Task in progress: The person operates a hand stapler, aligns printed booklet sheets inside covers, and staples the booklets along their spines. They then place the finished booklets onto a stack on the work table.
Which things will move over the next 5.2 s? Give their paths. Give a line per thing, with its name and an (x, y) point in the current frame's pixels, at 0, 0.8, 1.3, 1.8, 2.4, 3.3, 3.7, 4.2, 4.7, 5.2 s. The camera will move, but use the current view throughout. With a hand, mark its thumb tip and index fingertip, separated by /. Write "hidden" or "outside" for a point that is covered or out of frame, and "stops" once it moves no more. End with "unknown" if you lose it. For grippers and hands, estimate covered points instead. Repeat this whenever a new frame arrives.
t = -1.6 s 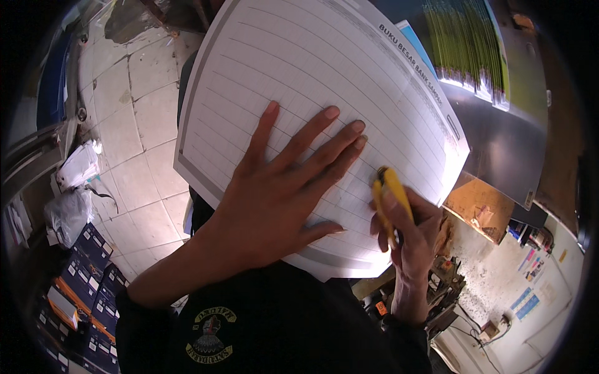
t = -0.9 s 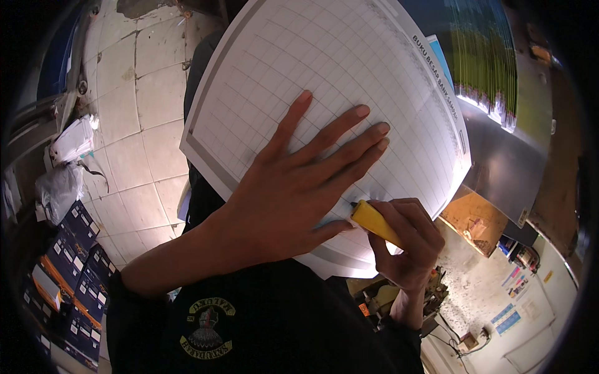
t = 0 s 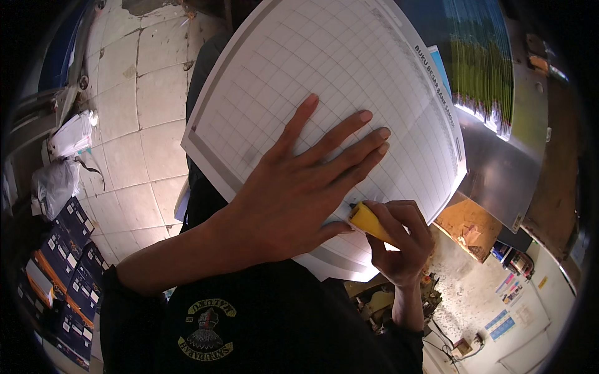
yellow hand stapler: (373, 223) (357, 227) (472, 232) (480, 246) (490, 220) (428, 180) (439, 170) (450, 183) (412, 204) (390, 261)
blue and green ledger booklet: (332, 145) (338, 145) (336, 132) (448, 200) (529, 49) (358, 160) (344, 143) (360, 158) stops
small yellow plastic piece: hidden hidden hidden hidden hidden hidden hidden hidden (350, 95) (455, 126)
left hand: (350, 233)/(380, 154) (327, 245)/(375, 152) (270, 239)/(316, 216) (409, 326)/(423, 303) unknown
right hand: (368, 228)/(369, 201) (358, 230)/(356, 221) (471, 223)/(481, 222) (486, 242)/(489, 236) (483, 221)/(495, 223) (411, 183)/(429, 165) (432, 169)/(425, 150) (468, 188)/(443, 153) (425, 206)/(413, 180) (397, 269)/(378, 237)

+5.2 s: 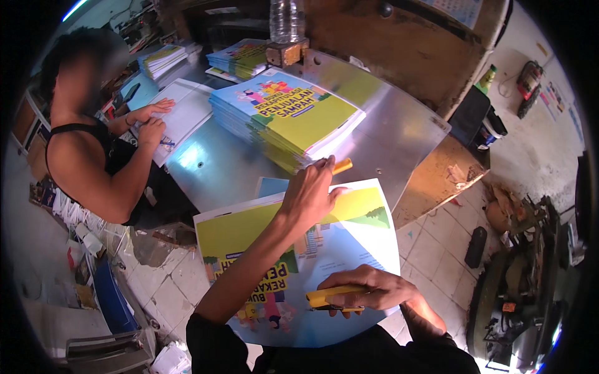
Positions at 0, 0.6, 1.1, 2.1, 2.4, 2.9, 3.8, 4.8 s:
yellow hand stapler: (335, 298) (350, 240) (324, 231) (328, 228) (328, 204) (322, 198) (318, 198) (341, 303)
blue and green ledger booklet: (298, 265) (304, 270) (281, 267) (283, 264) (293, 262) (304, 265) (297, 270) (288, 268)
small yellow plastic piece: (342, 166) (359, 140) stops
left hand: (340, 190)/(336, 172) (304, 267)/(283, 226) (305, 263)/(278, 225) (304, 265)/(279, 227) (294, 252)/(288, 218) (288, 239)/(306, 226) (196, 302)/(172, 273) (320, 317)/(307, 267)
right hand: (334, 300)/(318, 294) (336, 250)/(335, 228) (326, 241)/(313, 224) (318, 239)/(317, 227) (320, 207)/(315, 197) (312, 198)/(308, 194) (308, 202)/(307, 196) (345, 307)/(322, 293)

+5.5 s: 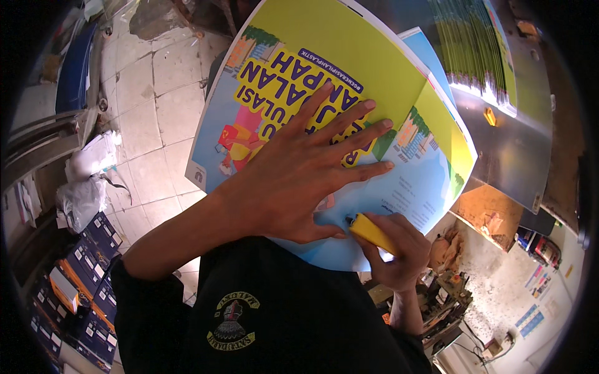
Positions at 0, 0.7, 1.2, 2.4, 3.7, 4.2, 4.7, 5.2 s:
yellow hand stapler: (373, 234) (413, 182) (409, 180) (409, 180) (397, 192) (397, 190) (395, 187) (392, 181)
blue and green ledger booklet: (342, 145) (361, 143) (365, 154) (363, 158) (358, 160) (359, 158) stops
left hand: (347, 231)/(387, 168) (332, 238)/(366, 194) (329, 226)/(340, 195) (315, 213)/(366, 222) (314, 221)/(352, 212) (321, 220)/(354, 222) (314, 221)/(338, 225) (245, 110)/(224, 98)
right hand: (364, 239)/(371, 215) (402, 182)/(416, 160) (399, 179)/(413, 156) (400, 182)/(411, 156) (380, 196)/(392, 176) (384, 193)/(395, 175) (384, 192)/(395, 173) (380, 190)/(387, 172)

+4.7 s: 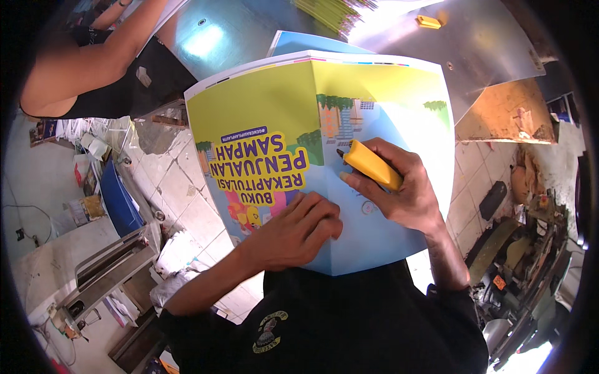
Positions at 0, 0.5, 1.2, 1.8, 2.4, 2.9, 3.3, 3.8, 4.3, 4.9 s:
yellow hand stapler: (373, 165) (368, 162) (452, 69) (462, 82) stops
blue and green ledger booklet: (323, 164) (319, 162) (341, 156) hidden (51, 88) (551, 186) hidden hidden hidden outside
left hand: (319, 233)/(331, 228) (216, 188)/(196, 191) (308, 81)/(290, 60) (98, 58)/(97, 71) (391, 143)/(376, 115) (463, 178)/(467, 151) (468, 234)/(484, 205) (366, 277)/(358, 243) unknown
right hand: (349, 180)/(352, 157) (345, 181)/(348, 160) (445, 69)/(451, 62) unknown

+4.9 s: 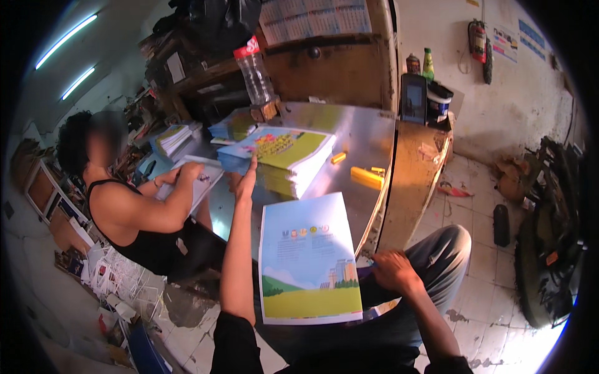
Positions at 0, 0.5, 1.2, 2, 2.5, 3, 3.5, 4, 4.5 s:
blue and green ledger booklet: (309, 260) (309, 260) (303, 272) (313, 251) (299, 254) (335, 249) (310, 277) (307, 246) (314, 238)
left hand: (250, 160)/(223, 164) (251, 220)/(246, 222) (249, 274)/(261, 277) (284, 282)/(283, 266) (303, 292)/(298, 272) (195, 297)/(194, 290) (219, 293)/(221, 292) (221, 264)/(217, 251) (272, 240)/(267, 226)
right hand: (372, 269)/(374, 263) (357, 292)/(364, 288) (357, 274)/(361, 263) (267, 271)/(278, 233) (258, 273)/(255, 230) (388, 192)/(368, 162) (386, 247)/(391, 232) (307, 268)/(305, 222) (277, 275)/(292, 220)

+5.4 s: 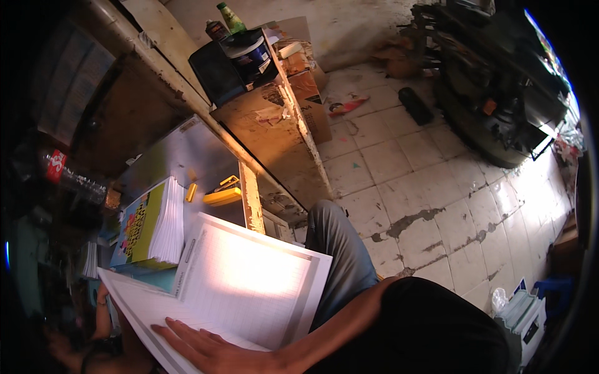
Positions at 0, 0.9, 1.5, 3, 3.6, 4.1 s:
yellow hand stapler: (223, 194) (223, 194) (227, 184) (226, 284) (222, 289) (211, 265)
blue and green ledger booklet: (215, 309) (233, 326) (249, 320) (226, 321) stops
left hand: (184, 335)/(179, 323) (204, 351)/(188, 341) (253, 309)/(222, 287) (234, 312)/(205, 297) (235, 310)/(202, 298) (236, 312)/(199, 301)
right hand: outside/(159, 328) (298, 252)/(303, 246) (233, 191)/(222, 178) (236, 285)/(215, 288) (232, 294)/(213, 291) (212, 273)/(212, 266)

